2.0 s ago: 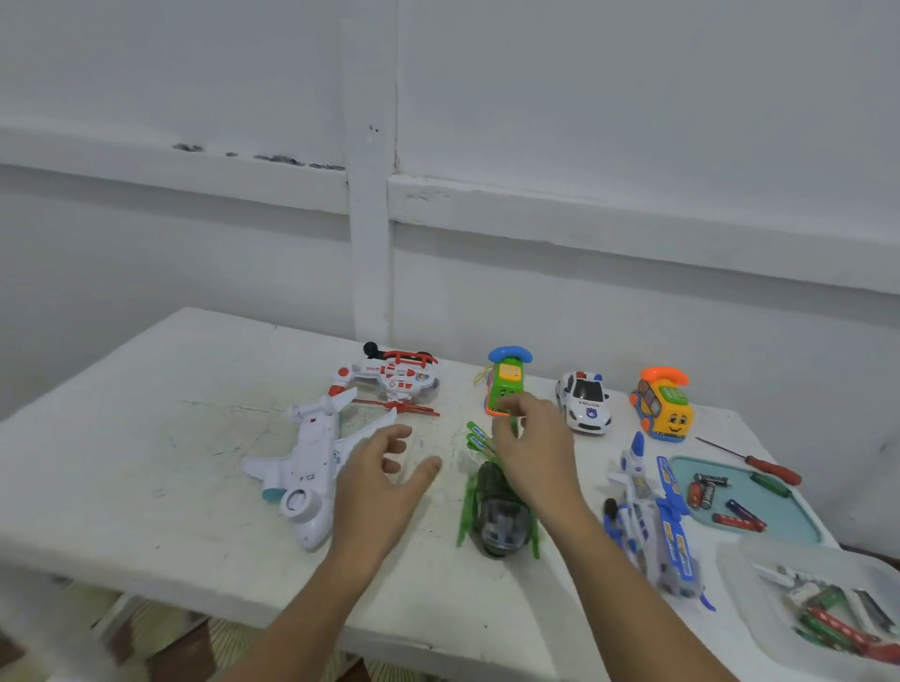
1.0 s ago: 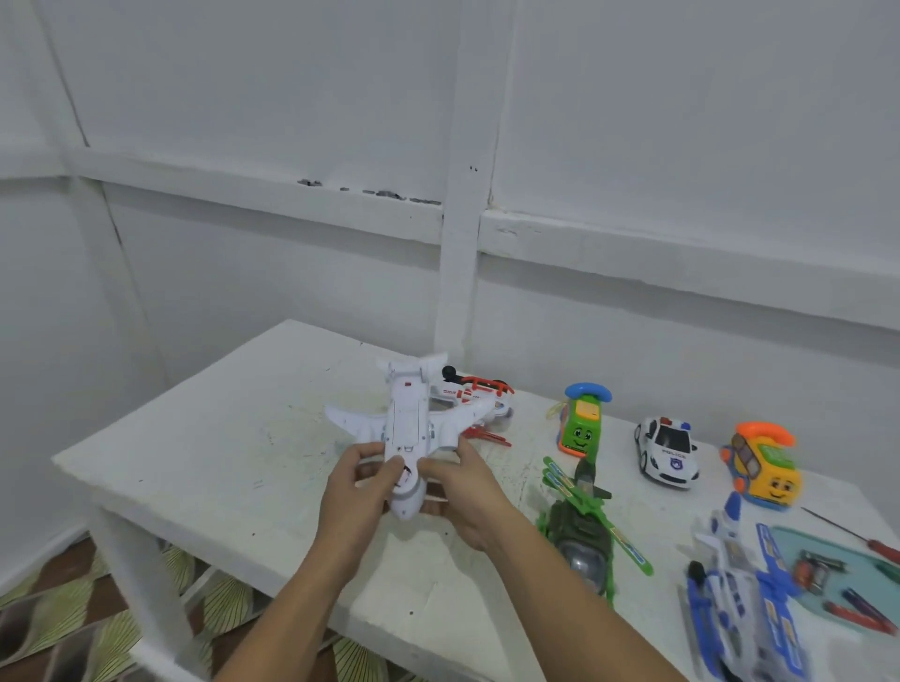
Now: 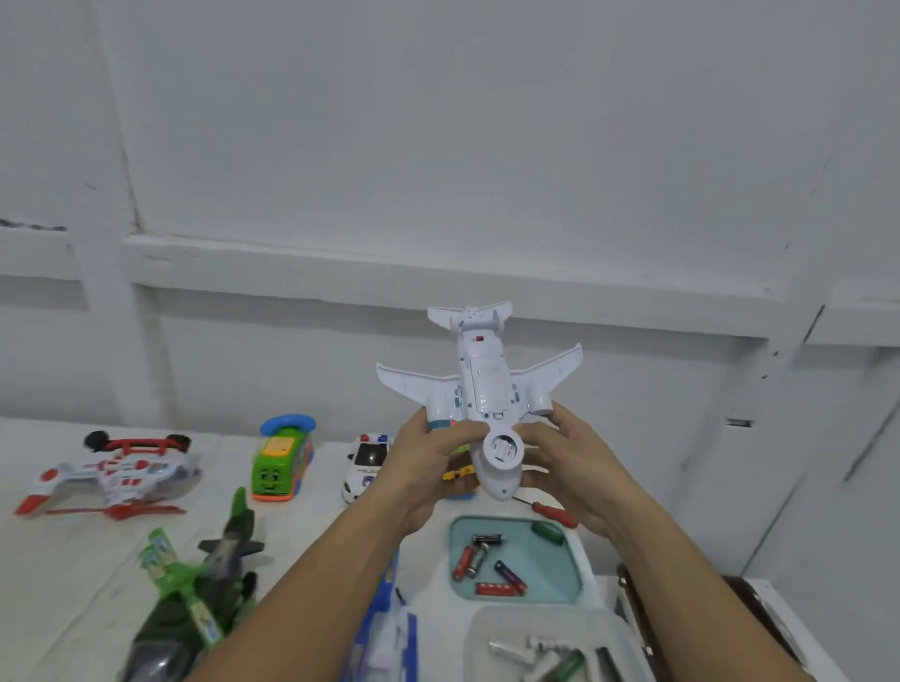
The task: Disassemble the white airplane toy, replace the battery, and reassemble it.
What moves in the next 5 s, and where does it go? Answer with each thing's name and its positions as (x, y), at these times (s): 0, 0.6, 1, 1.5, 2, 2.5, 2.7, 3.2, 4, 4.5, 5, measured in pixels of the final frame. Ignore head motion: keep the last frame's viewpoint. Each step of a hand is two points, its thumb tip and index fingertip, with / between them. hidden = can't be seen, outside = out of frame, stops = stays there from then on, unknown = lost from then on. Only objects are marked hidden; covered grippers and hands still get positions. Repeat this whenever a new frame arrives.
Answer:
white toy airplane: (487, 389) (517, 422) (521, 429) (526, 426) (517, 407) (498, 399) (493, 400) (500, 392) (531, 392) stops
red-handled screwdriver: (543, 509) (543, 509) (547, 508) (640, 400) (586, 407) (581, 399) (579, 399) (590, 392) (604, 391) (596, 401) (586, 406)
white battery cover: (487, 377) (514, 412) (519, 419) (524, 417) (515, 395) (498, 389) (492, 388) (497, 380) (527, 379) stops
left hand: (489, 429)/(481, 409) (520, 459)/(501, 438) (521, 464)/(500, 443) (522, 456)/(505, 438) (517, 436)/(501, 418) (506, 430)/(492, 408) (502, 431)/(491, 410) (505, 414)/(493, 403) (534, 410)/(520, 400) (536, 410)/(519, 396) (529, 413)/(514, 398)
right hand: (509, 430)/(499, 413) (569, 499)/(566, 491) (564, 508)/(574, 517) (668, 391)/(667, 386) (589, 402)/(611, 373) (581, 391)/(615, 358) (580, 387)/(604, 366) (580, 394)/(621, 363) (591, 394)/(635, 366) (591, 396)/(627, 384) (581, 400)/(614, 394)

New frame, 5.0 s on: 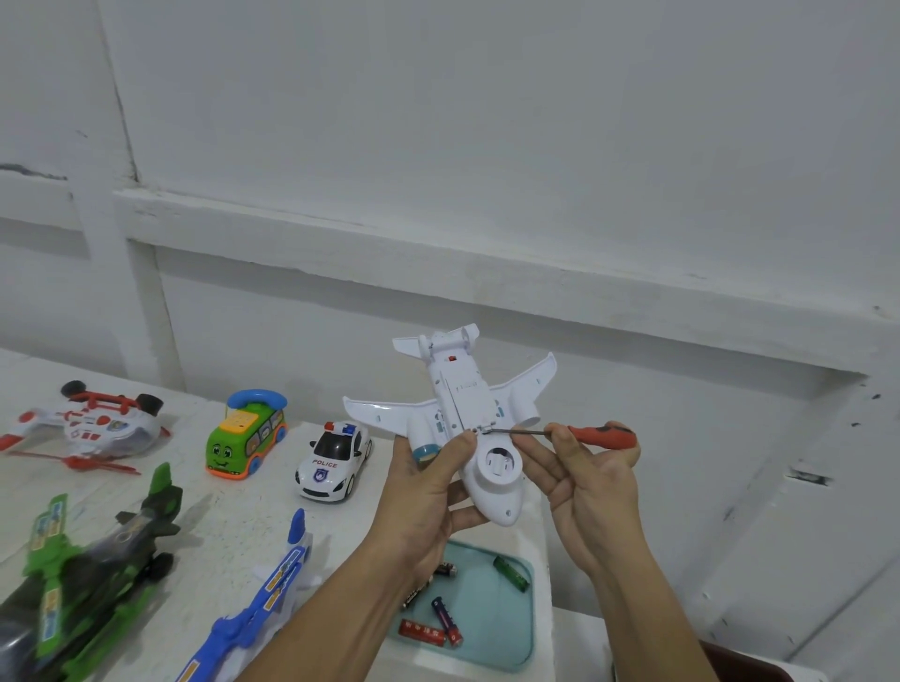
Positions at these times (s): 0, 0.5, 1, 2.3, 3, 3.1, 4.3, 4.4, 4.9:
white toy airplane: (468, 412) (468, 413) (468, 414) (468, 422) (469, 437) (466, 442) (427, 470) (428, 476) (424, 485)
red-handled screwdriver: (565, 435) (560, 435) (562, 430) (558, 442) (518, 418) (510, 427) (527, 509) (526, 509) (584, 436)
white battery cover: (467, 395) (464, 396) (466, 397) (467, 405) (473, 425) (470, 430) (507, 521) (507, 523) (499, 533)
left hand: (472, 435)/(461, 412) (471, 436)/(457, 413) (470, 436)/(459, 414) (468, 445)/(458, 420) (471, 467)/(454, 436) (469, 469)/(449, 435) (424, 494)/(388, 458) (423, 497)/(365, 456) (418, 504)/(284, 459)
right hand: (548, 428)/(593, 427) (543, 430)/(584, 429) (546, 422)/(590, 418) (544, 434)/(583, 434) (493, 427)/(509, 446) (483, 435)/(509, 456) (516, 520)/(534, 521) (514, 519)/(533, 521) (575, 412)/(574, 441)

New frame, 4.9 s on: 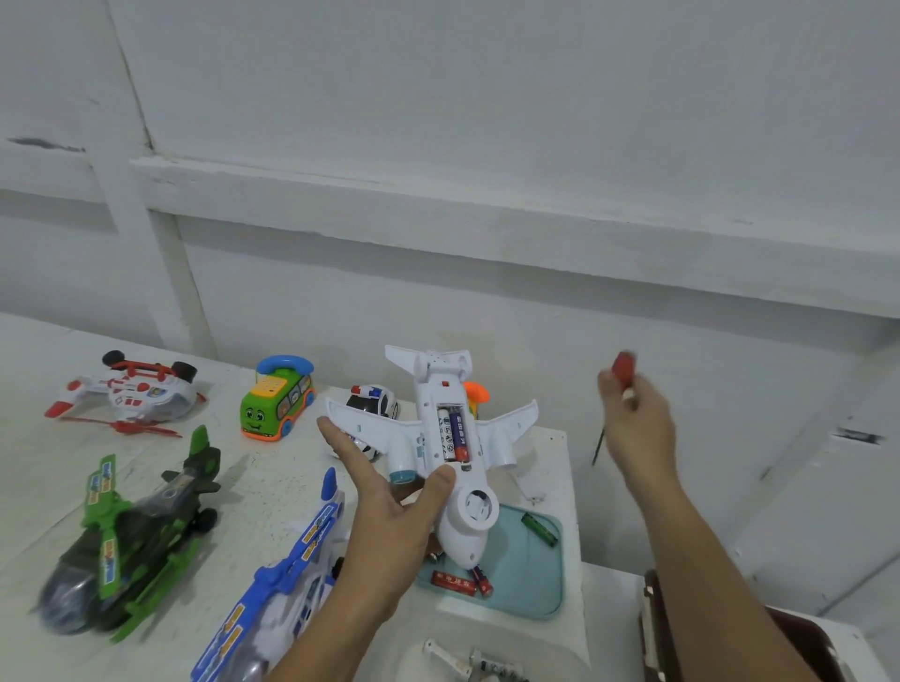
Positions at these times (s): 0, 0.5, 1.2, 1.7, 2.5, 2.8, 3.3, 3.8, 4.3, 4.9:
white toy airplane: (451, 443) (447, 469) (439, 497) (451, 536) (438, 560) (436, 563) (450, 543) (455, 556) (459, 583) (460, 585)
red-handled screwdriver: (616, 394) (542, 391) (538, 407) (590, 481) (572, 597) (533, 645) outside (588, 534) (551, 579) (539, 585)
white battery: (446, 435) (446, 459) (437, 490) (451, 561) outside outside outside outside hidden hidden
blue and red battery: (458, 433) (464, 456) (462, 485) (475, 516) (456, 540) (451, 542) (462, 530) (481, 597) outside outside
white battery: hidden hidden hidden hidden (433, 548) (429, 553) (444, 535) (455, 557) (456, 579) (459, 581)
left hand: (446, 462)/(311, 418) (442, 489)/(319, 412) (429, 530)/(413, 469) (436, 569)/(433, 502) (426, 595)/(407, 527) (425, 600)/(403, 535) (440, 575)/(417, 510) (445, 599)/(433, 540) (445, 621)/(428, 549) (451, 628)/(431, 553)
right hand: (606, 369)/(605, 400) (509, 391)/(527, 380) (505, 415)/(514, 415) (558, 485)/(568, 483) (521, 586)/(547, 577) (487, 612)/(489, 624) (508, 628)/(520, 651) (554, 531)/(566, 534) (504, 553)/(515, 560) (496, 552)/(501, 569)

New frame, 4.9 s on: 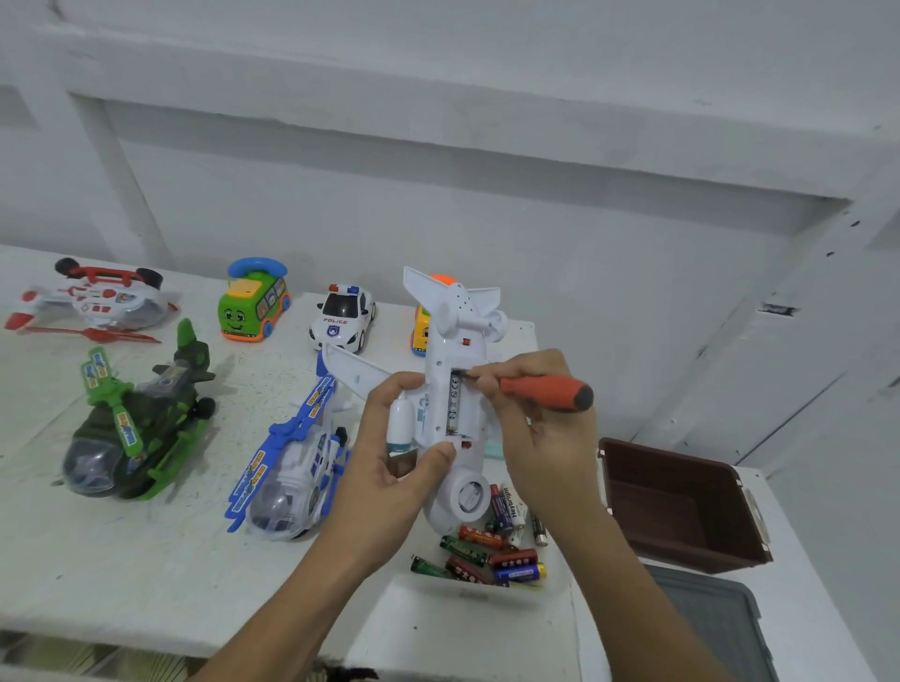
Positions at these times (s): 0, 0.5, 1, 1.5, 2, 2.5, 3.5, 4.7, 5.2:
white toy airplane: (456, 408) (457, 400) (458, 396) (460, 410) (462, 427) (461, 427) (458, 424) (415, 382) (420, 343)
red-handled screwdriver: (523, 387) (531, 369) (526, 347) (558, 341) (562, 396) (525, 395) (539, 385) (539, 448) (545, 344)
white battery: (454, 405) (457, 397) (460, 398) (467, 408) (467, 457) (466, 457) (461, 453) (483, 504) (483, 504)
left hand: (449, 443)/(429, 383) (448, 436)/(429, 377) (457, 431)/(432, 370) (454, 442)/(438, 385) (452, 461)/(443, 396) (449, 466)/(441, 397) (438, 453)/(433, 397) (402, 410)/(386, 365) (408, 368)/(385, 323)
right hand: (485, 374)/(493, 370) (494, 362)/(516, 359) (497, 348)/(508, 348) (530, 350)/(540, 350) (536, 411)/(544, 406) (484, 408)/(503, 409) (509, 394)/(516, 389) (510, 467)/(533, 484) (541, 358)/(544, 359)

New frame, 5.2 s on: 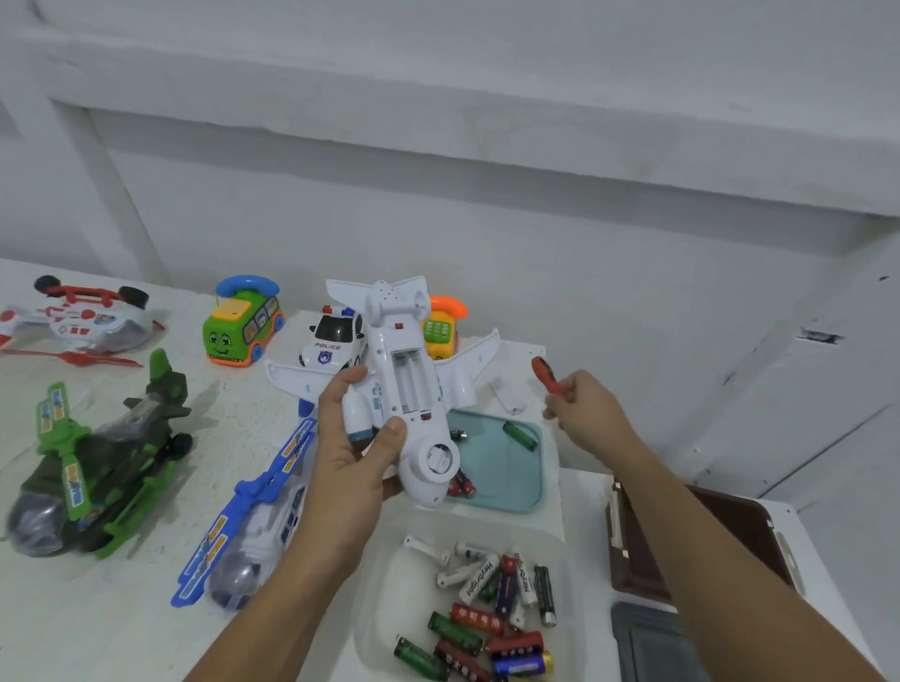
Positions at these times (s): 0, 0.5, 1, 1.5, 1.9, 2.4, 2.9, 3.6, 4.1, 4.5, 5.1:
white toy airplane: (411, 389) (406, 367) (415, 367) (415, 371) (402, 372) (379, 367) (373, 348) (351, 337) (352, 322) (360, 341) (403, 367)
red-handled screwdriver: (555, 388) (519, 371) (528, 374) (524, 375) stops
black and silver battery: (458, 435) (458, 435) hidden hidden hidden (486, 334) (369, 342) (339, 330) (334, 311) (350, 333) (396, 359)
blue and red battery: (463, 482) (463, 482) (463, 482) (463, 482) (463, 482) (463, 482) (463, 482) (463, 482) (463, 482) (463, 482) (524, 371)
left hand: (396, 417)/(370, 367) (395, 396)/(368, 350) (403, 395)/(377, 348) (403, 400)/(377, 352) (387, 399)/(359, 351) (367, 397)/(339, 346) (368, 388)/(340, 330) (342, 381)/(314, 317) (339, 354)/(311, 299) (350, 373)/(317, 322) (392, 399)/(363, 348)
right hand: (552, 394)/(555, 396) (515, 373)/(522, 383) (534, 379)/(531, 376) (530, 394)/(528, 387) (465, 428)/(439, 418) (511, 347)/(505, 334) (384, 361)/(386, 367) (365, 372)/(356, 371) (442, 308)/(407, 293) (461, 453)/(445, 440) (528, 371)/(518, 371)

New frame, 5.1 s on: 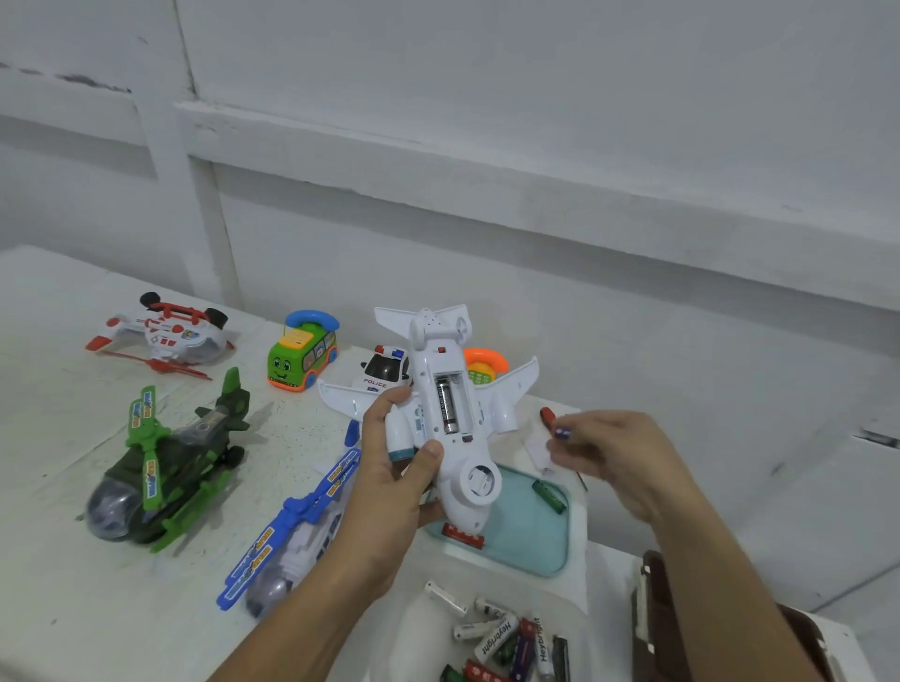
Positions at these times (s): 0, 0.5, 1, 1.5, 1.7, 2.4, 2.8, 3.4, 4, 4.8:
white toy airplane: (450, 413) (486, 421) (493, 418) (484, 423) (478, 421) (431, 398) (423, 388) (451, 402) (450, 394) (457, 399)
black and silver battery: (447, 405) (484, 412) (491, 415) hidden hidden hidden hidden hidden hidden hidden
blue and red battery: (561, 432) (563, 386) (503, 401) (489, 416) (485, 419) (430, 389) (419, 380) (450, 393) stops
red battery: (463, 536) (463, 536) (463, 536) (463, 536) (463, 536) (463, 536) (456, 533) (503, 392) (464, 387) (467, 393)
left hand: (436, 442)/(418, 391) (473, 449)/(461, 399) (480, 445)/(471, 392) (475, 453)/(466, 398) (471, 453)/(462, 398) (421, 427)/(400, 376) (413, 417)/(389, 366) (440, 430)/(423, 377) (444, 428)/(427, 375) (449, 426)/(428, 381)
right hand: (565, 432)/(556, 432) (551, 381)/(562, 361) (492, 395)/(502, 387) (498, 409)/(490, 404) (488, 408)/(472, 407) (521, 408)/(513, 403) (473, 528)/(457, 521) (514, 404)/(508, 398) (473, 395)/(461, 380) (569, 421)/(566, 436)

